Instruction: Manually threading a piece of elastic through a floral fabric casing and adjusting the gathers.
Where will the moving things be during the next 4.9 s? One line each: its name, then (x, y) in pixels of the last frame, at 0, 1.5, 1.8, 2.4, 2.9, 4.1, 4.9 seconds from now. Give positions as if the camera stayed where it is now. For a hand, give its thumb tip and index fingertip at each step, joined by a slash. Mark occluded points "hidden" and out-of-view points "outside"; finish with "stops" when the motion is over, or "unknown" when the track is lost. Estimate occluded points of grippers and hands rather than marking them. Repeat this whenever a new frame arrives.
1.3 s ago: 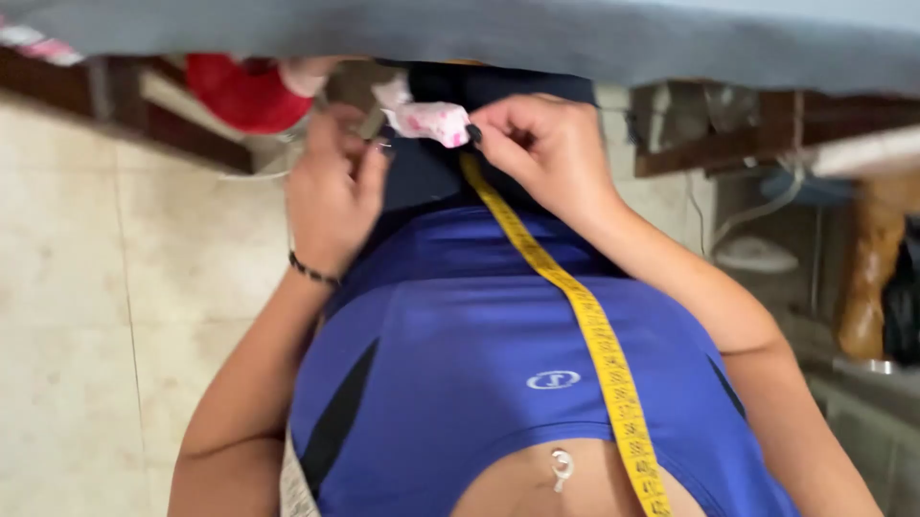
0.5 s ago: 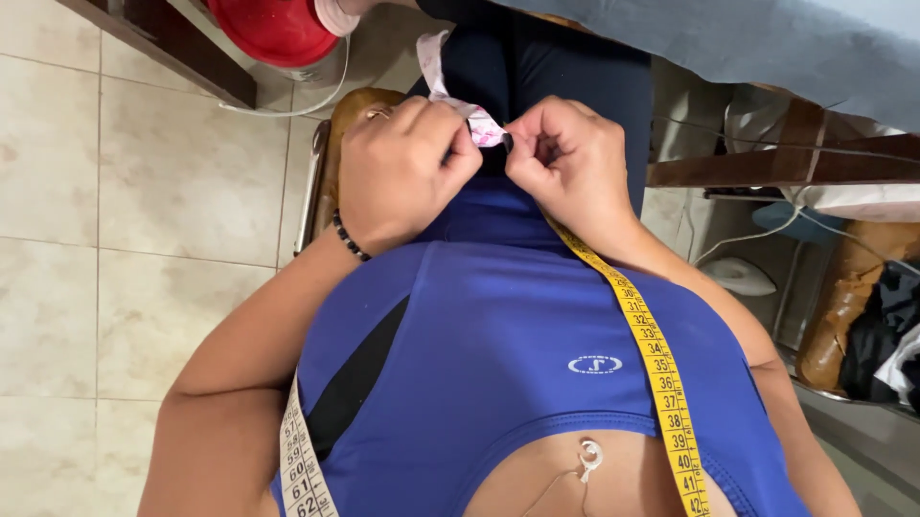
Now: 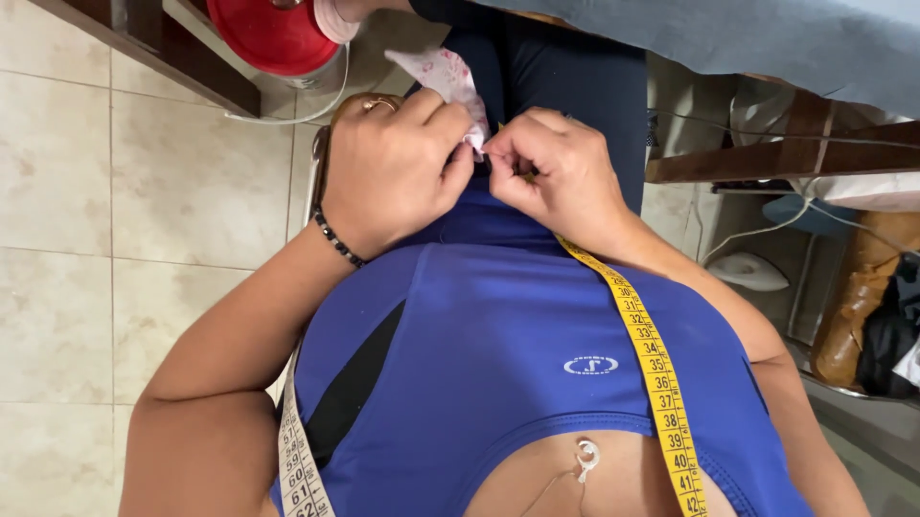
pink and white floral fabric tube: (454, 86) (475, 135) (455, 103) (476, 115) (533, 132) (578, 69) (606, 78)
left hand: (463, 138)/(442, 141) (446, 127)/(437, 157) (478, 155)/(472, 170) (629, 146)/(622, 144) (525, 138)/(519, 138) (559, 57)/(546, 61) (610, 36)/(596, 33)
right hand: (497, 153)/(497, 161) (496, 160)/(498, 155) (503, 163)/(504, 156) (641, 140)/(636, 137) (605, 136)/(608, 128) (611, 140)/(610, 120) (638, 147)/(628, 142)

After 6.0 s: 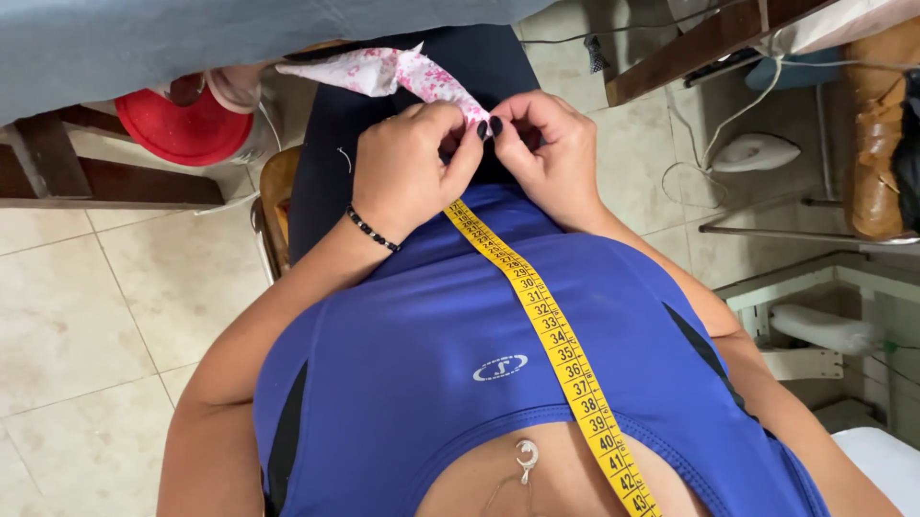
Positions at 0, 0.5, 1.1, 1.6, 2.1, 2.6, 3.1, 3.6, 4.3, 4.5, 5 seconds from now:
pink and white floral fabric tube: (405, 69) (409, 67) (406, 75) (411, 70) (471, 97) (431, 86) (430, 64) (434, 104) (415, 105) (389, 112) (384, 109)
left hand: (474, 130)/(457, 144) (471, 135)/(465, 139) (472, 132)/(460, 140) (465, 117)/(458, 139) (464, 89)/(464, 94) (406, 74)/(410, 85) (379, 54)/(374, 93) (418, 78)/(414, 90) (369, 91)/(365, 83) (451, 156)/(451, 147) (434, 144)/(436, 147)
right hand: (499, 123)/(495, 126) (493, 131)/(485, 121) (490, 120)/(494, 142) (509, 117)/(516, 131) (506, 111)/(506, 100) (511, 115)/(510, 107) (557, 127)/(560, 127) (507, 114)/(504, 115) (503, 120)/(529, 82) (462, 136)/(470, 99) (457, 149)/(459, 139)

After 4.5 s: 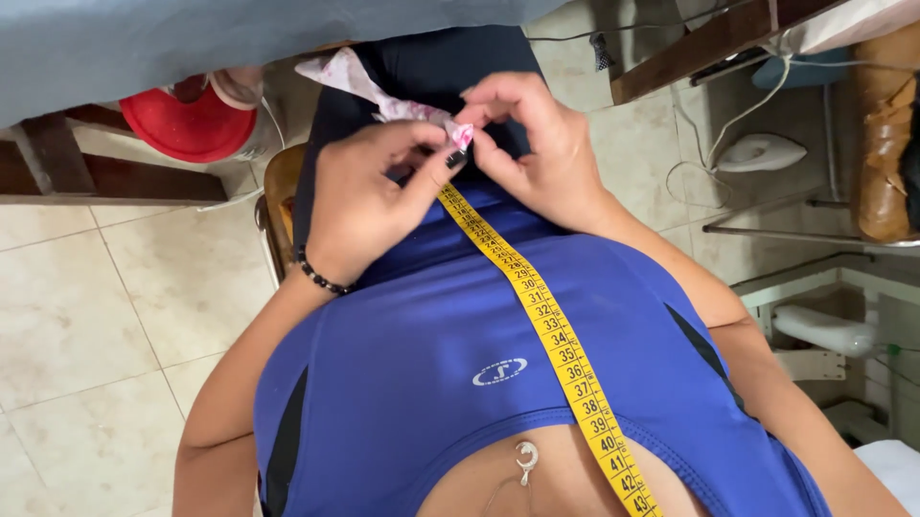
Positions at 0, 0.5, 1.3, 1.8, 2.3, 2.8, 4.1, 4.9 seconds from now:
pink and white floral fabric tube: (394, 108) (389, 104) (396, 108) (393, 107) (401, 98) (365, 87) (360, 95) (358, 95)
left hand: (456, 153)/(455, 144) (438, 141)/(441, 144) (435, 142)/(422, 166) (442, 142)/(432, 161) (451, 143)/(440, 157) (486, 112)/(473, 96) (449, 92)/(469, 75) (453, 83)/(471, 81)
right hand: (467, 133)/(475, 96) (462, 146)/(464, 136) (471, 152)/(471, 166) (465, 141)/(455, 133) (483, 129)/(483, 115) (503, 95)/(505, 94) (487, 80)/(501, 77) (484, 99)/(489, 92)

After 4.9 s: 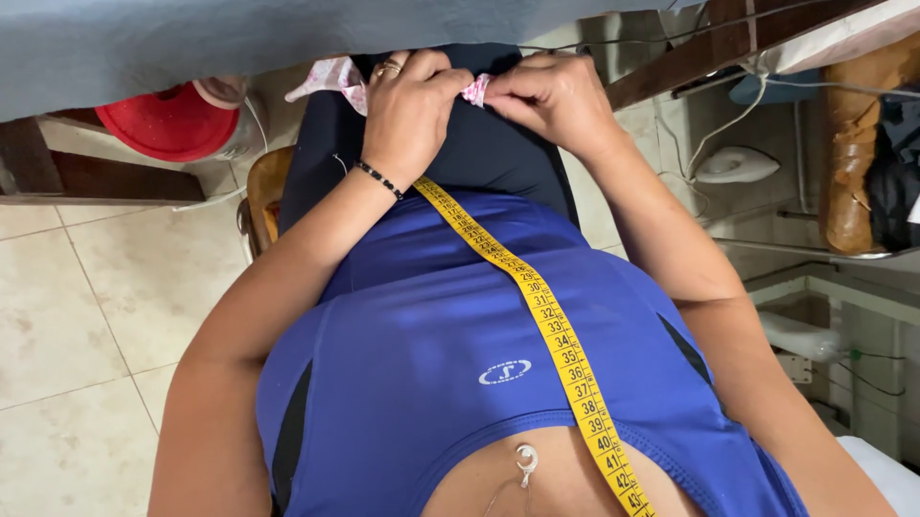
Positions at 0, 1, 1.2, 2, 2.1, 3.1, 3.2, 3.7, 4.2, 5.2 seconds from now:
pink and white floral fabric tube: (356, 90) (398, 104) (401, 96) (442, 76) (440, 73) (384, 83) (377, 95) (356, 93) (364, 92) (367, 88)
left hand: (451, 82)/(469, 81) (394, 117)/(389, 120) (383, 97)/(375, 114) (413, 60)/(417, 66) (400, 53)/(409, 85) (315, 70)/(319, 74) (323, 99)/(307, 78) (412, 136)/(401, 118) (418, 146)/(405, 143) (392, 134)/(397, 137)
right hand: (483, 99)/(487, 92) (494, 93)/(491, 89) (503, 88)/(504, 86) (553, 106)/(554, 105) (554, 108)/(555, 110) (444, 128)/(438, 83) (439, 124)/(428, 90) (432, 125)/(419, 97) (422, 147)/(415, 107) (437, 137)/(424, 119)

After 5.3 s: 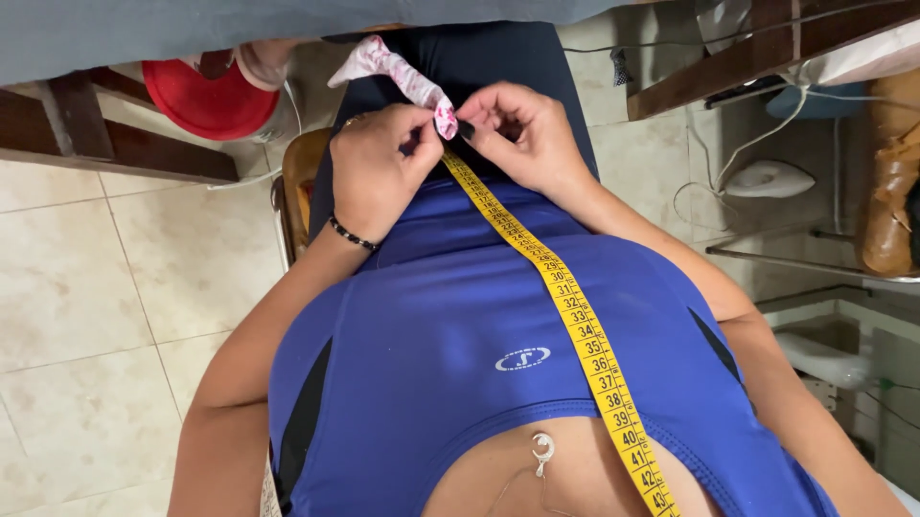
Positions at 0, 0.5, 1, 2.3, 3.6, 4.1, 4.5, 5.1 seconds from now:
pink and white floral fabric tube: (407, 78) (407, 84) (406, 82) (418, 74) (428, 74) (440, 71) (463, 67) (459, 70)
left hand: (428, 121)/(431, 133) (450, 145)/(443, 137) (428, 135)/(416, 142) (467, 118)/(463, 125) (383, 72)/(384, 72) (383, 59)/(383, 57) (386, 44)/(379, 69) (385, 42)/(383, 76)
right hand: (471, 126)/(462, 120) (470, 136)/(467, 140) (474, 132)/(473, 136) (493, 112)/(496, 97) (496, 74)/(496, 65) (526, 93)/(525, 87) (638, 125)/(644, 129) (560, 116)/(544, 107)

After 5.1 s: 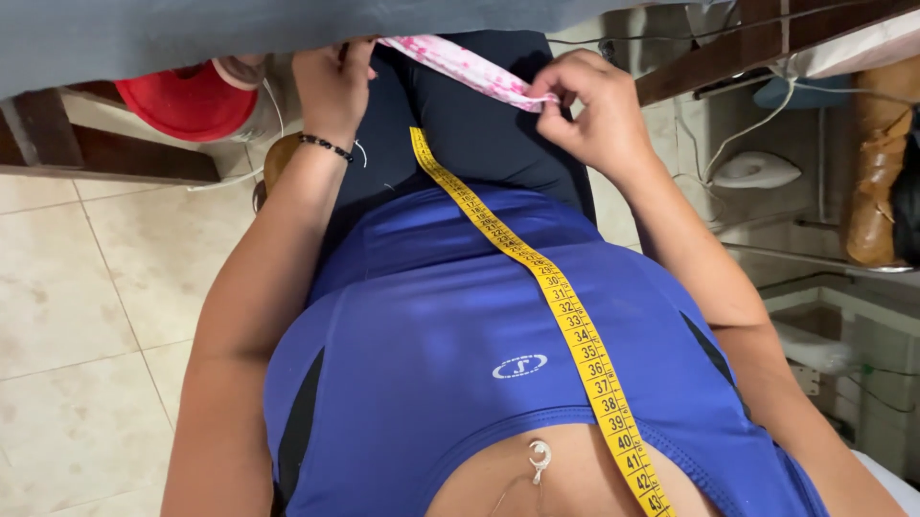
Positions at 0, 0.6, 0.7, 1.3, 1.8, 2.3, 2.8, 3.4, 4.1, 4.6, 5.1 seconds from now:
pink and white floral fabric tube: (446, 59) (413, 71) (414, 55) (413, 63) (412, 70) (410, 66) (412, 64) (404, 57) (439, 71) (414, 63) (418, 73)
left hand: (368, 31)/(367, 66) (349, 46)/(374, 44) (351, 27)/(346, 58) (469, 135)/(459, 114) (457, 132)/(456, 134) (464, 130)/(446, 130) (455, 118)/(448, 128) (499, 88)/(498, 90) (430, 37)/(440, 36) (375, 42)/(375, 62) (337, 46)/(350, 63)
right hand: (550, 105)/(534, 97) (514, 135)/(483, 95) (515, 93)/(493, 85) (491, 121)/(500, 110) (493, 137)/(492, 136) (479, 134)/(485, 135) (493, 126)/(485, 120) (520, 78)/(529, 83) (503, 94)/(496, 86) (502, 99)/(498, 92) (516, 113)/(520, 111)

